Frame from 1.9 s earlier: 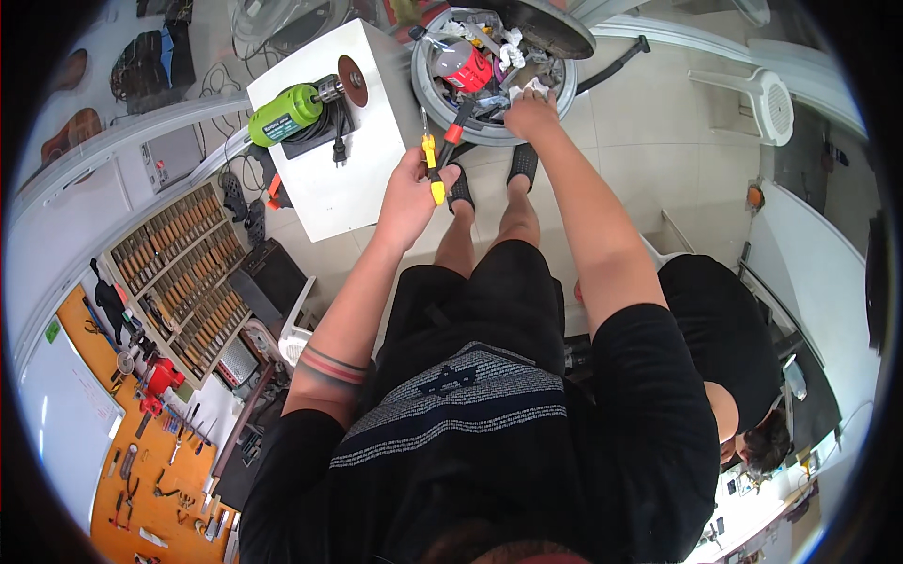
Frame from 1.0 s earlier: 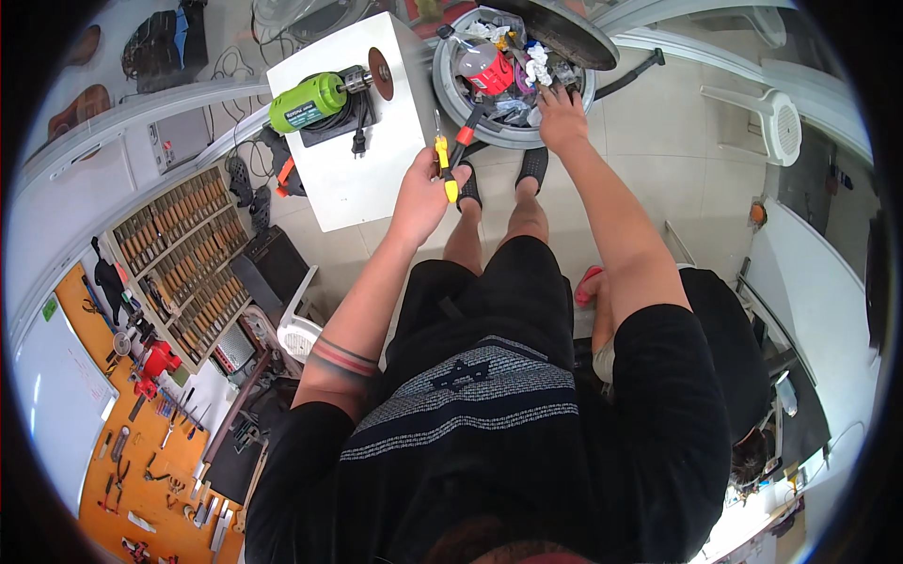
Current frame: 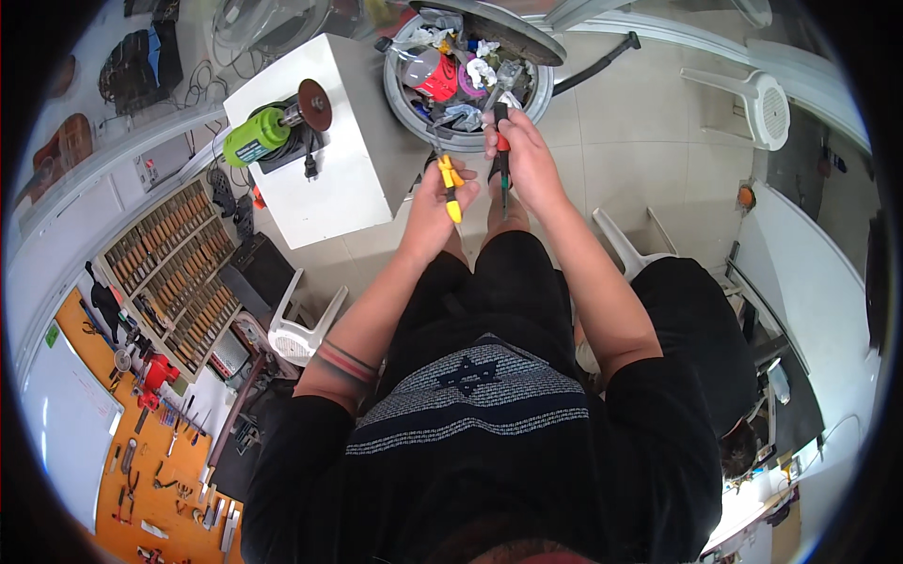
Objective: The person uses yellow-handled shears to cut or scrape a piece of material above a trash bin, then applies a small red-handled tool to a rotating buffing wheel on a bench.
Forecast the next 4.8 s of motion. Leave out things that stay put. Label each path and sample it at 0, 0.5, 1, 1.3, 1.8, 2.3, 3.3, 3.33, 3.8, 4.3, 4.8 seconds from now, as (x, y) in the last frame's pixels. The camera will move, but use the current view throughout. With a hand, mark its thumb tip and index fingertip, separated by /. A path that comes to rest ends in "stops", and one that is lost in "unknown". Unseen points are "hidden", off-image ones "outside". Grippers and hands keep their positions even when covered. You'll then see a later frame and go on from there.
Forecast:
yellow-handled shears: (446, 172) (459, 142) (478, 142) (475, 144) (474, 146) (472, 147) (473, 145) (473, 146) (465, 136) (478, 147) (465, 135)
black brush with red collar: (502, 144) (504, 117) (504, 120) (501, 120) (499, 121) (494, 122) (498, 123) (498, 123) (500, 116) (502, 128) (514, 135)
left hand: (474, 183)/(465, 165) (468, 163)/(459, 141) (473, 167)/(477, 147) (469, 167)/(476, 148) (467, 170)/(472, 152) (462, 170)/(468, 155) (466, 168)/(467, 158) (469, 167)/(468, 157) (483, 162)/(463, 151) (494, 171)/(479, 157) (480, 155)/(473, 147)
right hand: (502, 117)/(484, 121) (504, 118)/(496, 128) (500, 123)/(497, 128) (496, 125)/(496, 131) (494, 126)/(495, 134) (491, 128)/(491, 136) (494, 130)/(494, 135) (494, 129)/(494, 134) (494, 118)/(491, 124) (479, 124)/(482, 134) (509, 109)/(503, 125)

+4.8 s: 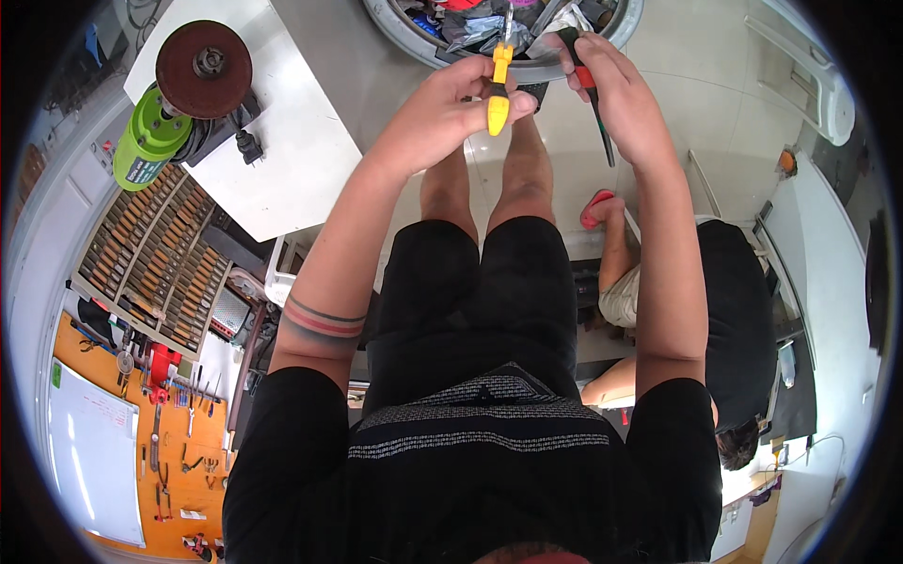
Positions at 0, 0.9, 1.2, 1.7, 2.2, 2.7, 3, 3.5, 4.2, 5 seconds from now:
yellow-handled shears: (501, 68) (517, 83) (517, 85) (520, 95) (507, 75) (497, 86) (502, 87) (515, 93) (514, 95) (501, 72)
black brush with red collar: (584, 78) (560, 46) (558, 49) (549, 54) (583, 76) (579, 90) (574, 89) (557, 56) (553, 57) (553, 49)
left hand: (530, 107)/(513, 86) (514, 126)/(513, 79) (511, 133)/(513, 91) (518, 134)/(517, 97) (516, 121)/(501, 78) (509, 129)/(503, 104) (505, 132)/(499, 105) (516, 138)/(508, 98) (508, 138)/(505, 107) (513, 122)/(508, 87)
right hand: (581, 36)/(564, 56) (556, 50)/(553, 61) (554, 54)/(551, 64) (547, 57)/(544, 63) (566, 50)/(553, 42) (563, 70)/(542, 58) (561, 57)/(541, 68) (550, 61)/(534, 63) (547, 65)/(539, 66) (550, 48)/(542, 56)

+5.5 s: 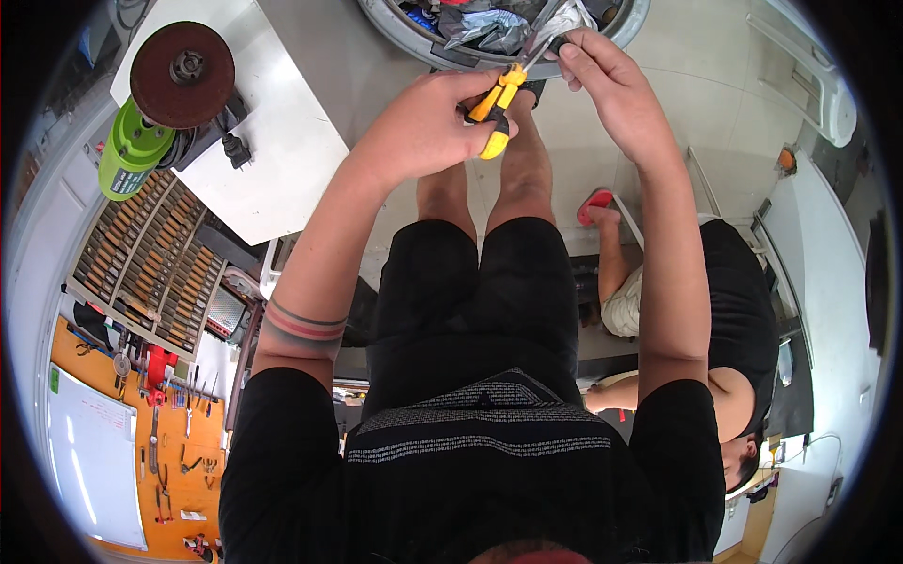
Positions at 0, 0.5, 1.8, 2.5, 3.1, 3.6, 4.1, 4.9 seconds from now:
left hand: (513, 134)/(500, 86) (517, 130)/(509, 85) (510, 133)/(505, 106) (525, 121)/(516, 85) (522, 128)/(515, 78) (516, 123)/(508, 84) (515, 127)/(513, 96) (522, 125)/(511, 76)
right hand: (561, 49)/(548, 53) (553, 52)/(549, 52) (550, 53)/(548, 57) (556, 49)/(554, 54) (571, 45)/(563, 53) (559, 49)/(557, 58) (558, 51)/(553, 53) (575, 38)/(565, 43)

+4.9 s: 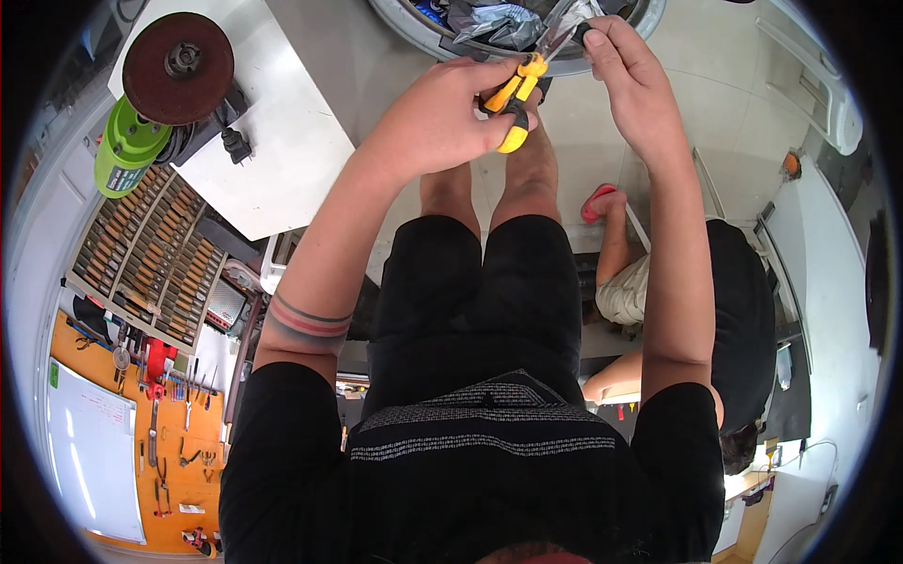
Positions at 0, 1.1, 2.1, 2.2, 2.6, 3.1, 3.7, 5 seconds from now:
yellow-handled shears: (528, 76) (529, 75) (526, 81) (527, 79) (527, 76) (527, 77) (510, 63) (515, 49)
black brush with red collar: (583, 34) (578, 38) (574, 39) (573, 40) (572, 38) (573, 40) (582, 37) (607, 66)
left hand: (533, 123)/(522, 72) (524, 126)/(524, 88) (526, 125)/(521, 86) (526, 125)/(524, 84) (525, 120)/(522, 75) (524, 117)/(515, 78) (520, 111)/(505, 72) (547, 98)/(545, 63)
right hand: (588, 36)/(578, 41) (577, 41)/(571, 45) (573, 45)/(569, 50) (570, 48)/(568, 53) (566, 44)/(566, 53) (568, 45)/(569, 54) (587, 32)/(581, 38) (567, 46)/(570, 38)

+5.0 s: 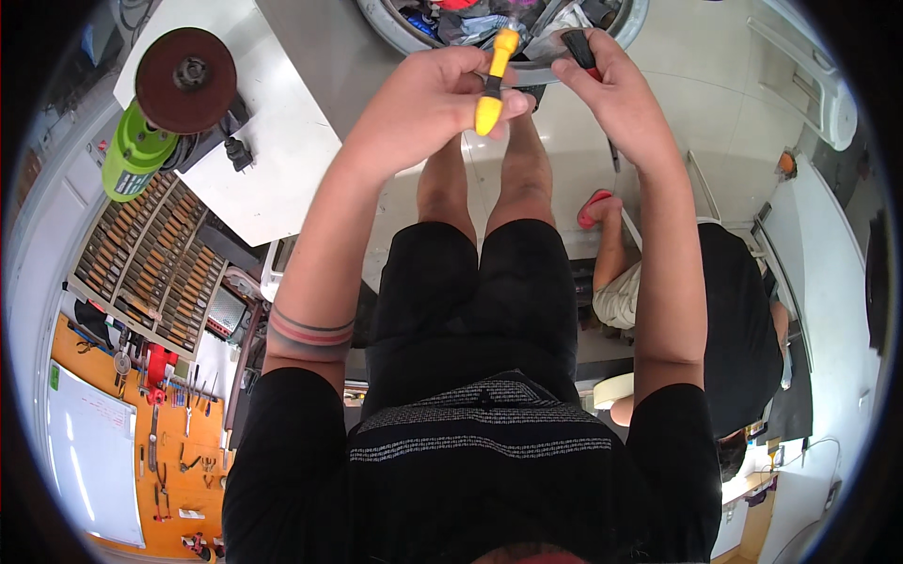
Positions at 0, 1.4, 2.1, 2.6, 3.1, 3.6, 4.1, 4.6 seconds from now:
yellow-handled shears: (499, 59) (484, 84) (482, 98) (465, 91) (501, 74) (457, 116) (313, 151) (298, 181)
black brush with red collar: (591, 72) (637, 107) (620, 100) (626, 93) (550, 57) (594, 74) (599, 189) (625, 499)
left hand: (530, 105)/(530, 71) (502, 106)/(480, 102) (462, 141)/(472, 61) (435, 130)/(458, 57) (436, 108)/(521, 97) (458, 170)/(437, 143) (320, 171)/(308, 171) (557, 484)/(547, 461)
right hand: (552, 54)/(556, 47) (574, 89)/(527, 25) (570, 110)/(510, 40) (563, 101)/(512, 31) (507, 45)/(512, 31) (580, 29)/(576, 40) (618, 133)/(579, 119) (777, 514)/(725, 511)

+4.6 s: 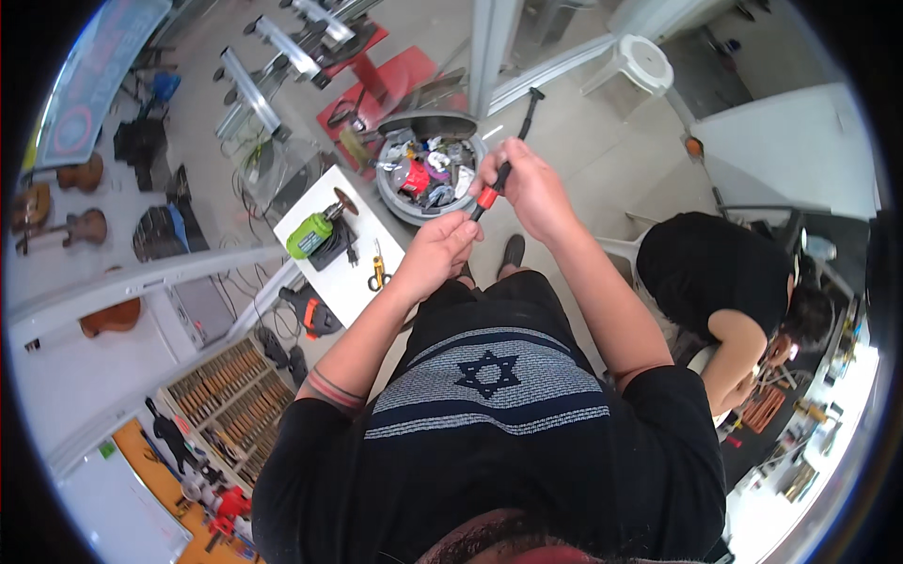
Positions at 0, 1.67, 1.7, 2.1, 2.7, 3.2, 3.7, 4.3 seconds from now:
black brush with red collar: (487, 199) (660, 361) (658, 360) (649, 355) (639, 370) (634, 369) (627, 386) (636, 369)
left hand: (472, 221)/(481, 239) (642, 382)/(646, 363) (640, 383)/(643, 362) (627, 379)/(630, 358) (603, 376)/(635, 364) (610, 377)/(628, 364) (612, 386)/(608, 386) (611, 379)/(609, 367)
right hand: (508, 138)/(494, 160) (684, 385)/(697, 357) (680, 385)/(693, 357) (682, 383)/(679, 352) (662, 360)/(638, 364) (649, 359)/(642, 353) (626, 382)/(636, 377) (659, 358)/(638, 362)

